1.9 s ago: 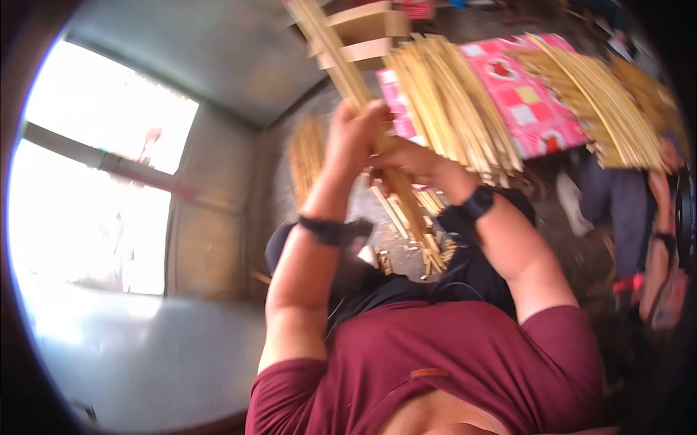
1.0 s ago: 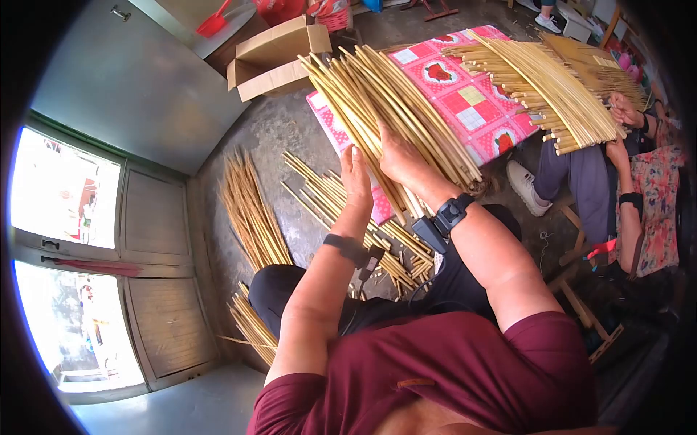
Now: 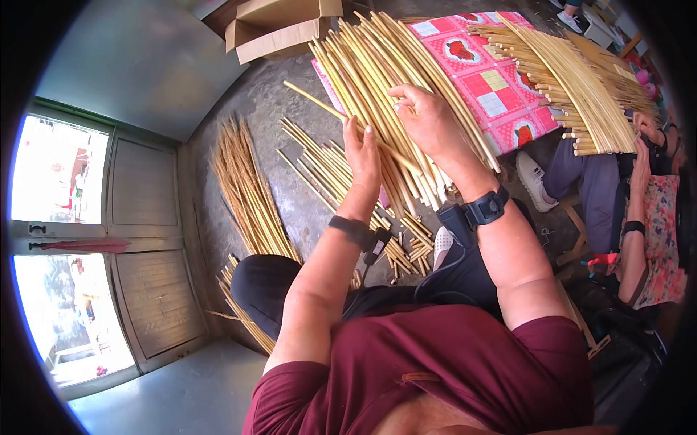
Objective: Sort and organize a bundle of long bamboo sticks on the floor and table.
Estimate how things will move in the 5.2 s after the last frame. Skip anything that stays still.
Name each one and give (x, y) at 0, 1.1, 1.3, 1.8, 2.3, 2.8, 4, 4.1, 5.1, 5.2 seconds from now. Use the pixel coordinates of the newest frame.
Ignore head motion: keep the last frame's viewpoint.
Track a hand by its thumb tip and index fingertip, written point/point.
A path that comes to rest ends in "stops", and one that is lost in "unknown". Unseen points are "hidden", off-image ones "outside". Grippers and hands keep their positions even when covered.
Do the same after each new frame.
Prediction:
bundle of bamboo sticks: (372, 122) (376, 120) (381, 156) stops
bundle of bamboo sticks: hidden hidden hidden hidden hidden (326, 190) (456, 133) (454, 130) (404, 145) (407, 138)
left hand: (368, 129)/(354, 117) (366, 134)/(360, 122) (347, 137)/(345, 126) (323, 208)/(322, 207) (380, 226)/(380, 221) (339, 191)/(336, 190) (397, 217)/(400, 208) (396, 218)/(398, 208) (340, 218)/(341, 214) (341, 214)/(342, 211)
right hand: (403, 107)/(395, 94) (400, 126)/(399, 117) (401, 125)/(399, 117) (401, 131)/(395, 124) (406, 150)/(401, 144) (371, 168)/(370, 164) (435, 128)/(423, 132) (432, 129)/(422, 133) (377, 151)/(371, 153) (380, 147)/(375, 152)

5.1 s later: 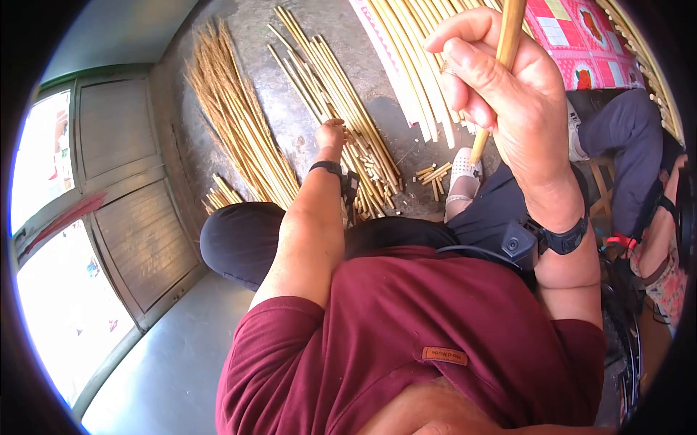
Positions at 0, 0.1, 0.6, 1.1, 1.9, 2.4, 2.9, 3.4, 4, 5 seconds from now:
bundle of bamboo sticks: (507, 49) (513, 38) (507, 26) (486, 19) (491, 35) (497, 43) (500, 44) (388, 25) (364, 14) (363, 65)
left hand: (341, 126)/(343, 121) (343, 121)/(345, 118) (355, 108)/(343, 109) (357, 111)/(352, 117) (355, 112)/(344, 119) (353, 109)/(353, 119) (362, 111)/(362, 117) (305, 73)/(312, 64) (268, 165)/(367, 126) (391, 232)/(430, 195)
right hand: (453, 43)/(434, 46) (459, 38)/(440, 46) (462, 32)/(447, 42) (442, 38)/(426, 45) (448, 49)/(431, 56) (455, 60)/(435, 68) (461, 59)/(440, 67) (355, 46)/(339, 38) outside (336, 42)/(322, 30)

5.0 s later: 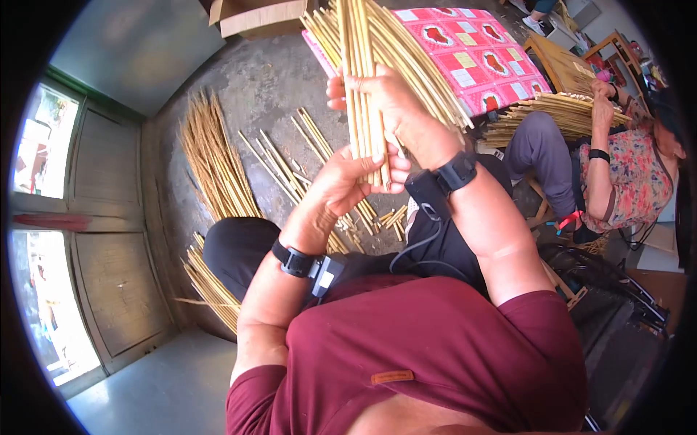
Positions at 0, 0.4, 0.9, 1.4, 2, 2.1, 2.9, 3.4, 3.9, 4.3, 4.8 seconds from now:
bundle of bamboo sticks: (362, 82) (325, 74) (328, 80) (415, 70) (453, 73) (452, 71) (447, 78) (439, 91) (436, 87) (430, 89) (423, 95)
small bunch of bamboo sticks: (327, 158) (327, 158) (327, 158) (327, 158) (346, 141) (346, 142) (344, 140) (303, 165) (313, 157) stops
left hand: (381, 152)/(396, 145) (364, 154)/(378, 140) (357, 144)/(385, 135) (325, 172)/(323, 167) (346, 180)/(338, 184) (346, 178)/(339, 183) (346, 182)/(342, 186) (312, 191)/(298, 195) (349, 185)/(345, 182) (340, 195)/(338, 197) (316, 200)/(315, 204)
right hand: (349, 75)/(340, 73) (333, 104)/(321, 99) (331, 97)/(316, 85) (406, 50)/(396, 41) (445, 71)/(428, 67) (445, 72)/(429, 67) (445, 81)/(429, 71) (433, 77)/(412, 71) (431, 78)/(411, 72) (423, 74)/(407, 73) (415, 64)/(401, 63)

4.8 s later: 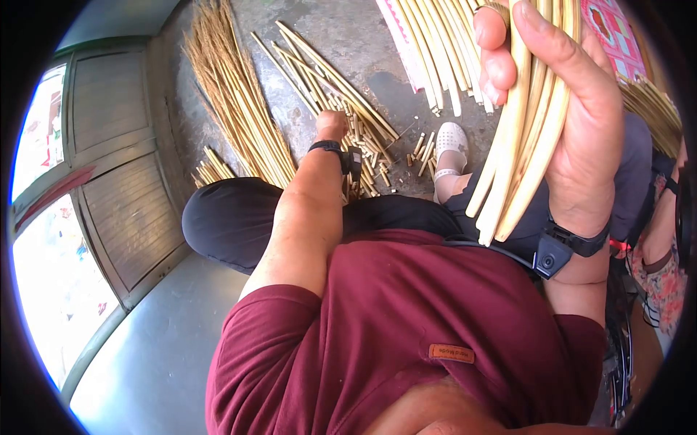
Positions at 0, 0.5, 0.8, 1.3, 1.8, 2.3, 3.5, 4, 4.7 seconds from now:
bundle of bamboo sticks: (542, 65) (553, 48) (551, 43) (471, 32) (422, 20) (440, 19) (463, 38) (402, 62) (474, 46)
long bamboo stick: (338, 78) (338, 78) (344, 67) (310, 35) (395, 53) hidden hidden hidden hidden
long bamboo stick: hidden hidden hidden hidden hidden hidden (306, 21) (375, 58) hidden
left hand: (342, 115)/(341, 119) (371, 103)/(367, 98) (363, 104)/(357, 99) (321, 43)/(317, 26) (354, 43)/(388, 49) (316, 6)/(341, 3) (312, 29)/(307, 12) (343, 44)/(352, 33) (337, 123)/(338, 118)
right hand: outside (561, 4)/outside (548, 6)/outside outside outside outside outside outside outside

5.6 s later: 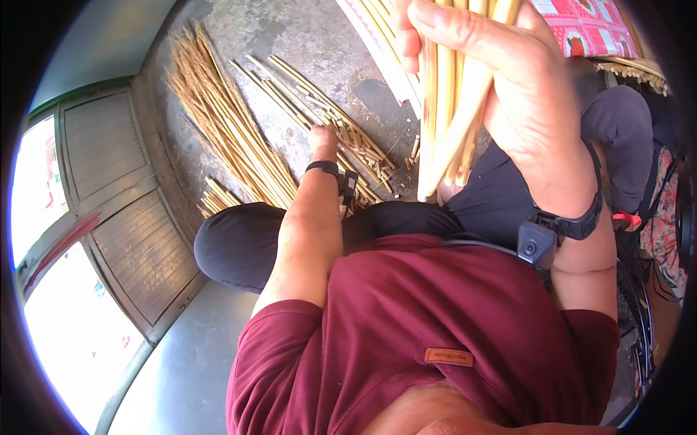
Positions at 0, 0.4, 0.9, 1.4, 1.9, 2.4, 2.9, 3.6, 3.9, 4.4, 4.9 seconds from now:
bundle of bamboo sticks: (463, 54) (417, 22) hidden hidden hidden outside outside outside outside outside hidden
long bamboo stick: (305, 125) (293, 55) hidden hidden hidden hidden hidden hidden hidden hidden hidden
left hand: (328, 126)/(329, 129) (285, 55)/(297, 46) (312, 95)/(347, 93) (324, 101)/(384, 90) (452, 90)/(488, 91) (429, 26)/(400, 5) (424, 43)/(391, 13) (419, 47)/(394, 19) (413, 45)/(390, 20) (278, 54)/(280, 45) (311, 140)/(311, 143)
right hand: (448, 1)/outside (371, 11)/(357, 0) outside unknown

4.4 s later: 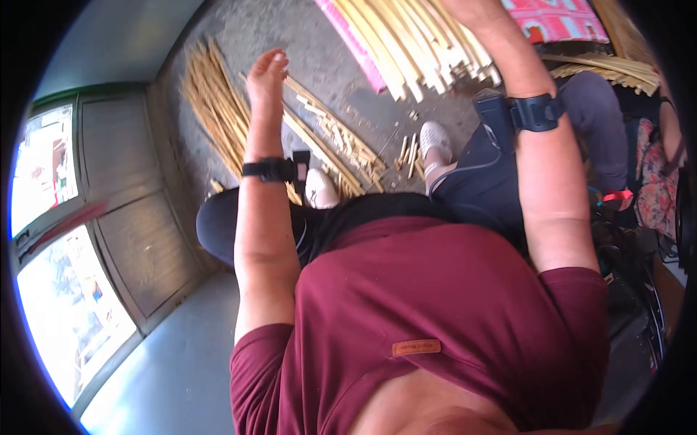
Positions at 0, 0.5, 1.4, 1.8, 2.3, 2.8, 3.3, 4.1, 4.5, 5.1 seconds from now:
few long bamboo sticks: hidden (326, 88) (329, 71) (296, 65) (387, 47) (436, 45) (466, 47) (399, 100) (394, 107) (387, 116)
left hand: (279, 56)/(281, 51) (309, 144)/(309, 148) (347, 136)/(346, 137) (312, 87)/(303, 81) (309, 81)/(314, 78) (367, 145)/(362, 138) (357, 134)/(348, 136) (253, 38)/(268, 38) unknown
right hand: outside (348, 8)/(346, 5) (352, 8)/(354, 8) (321, 33)/(327, 29) (303, 16)/(314, 26) outside/(353, 19) outside/(355, 3) (285, 50)/(304, 51) unknown

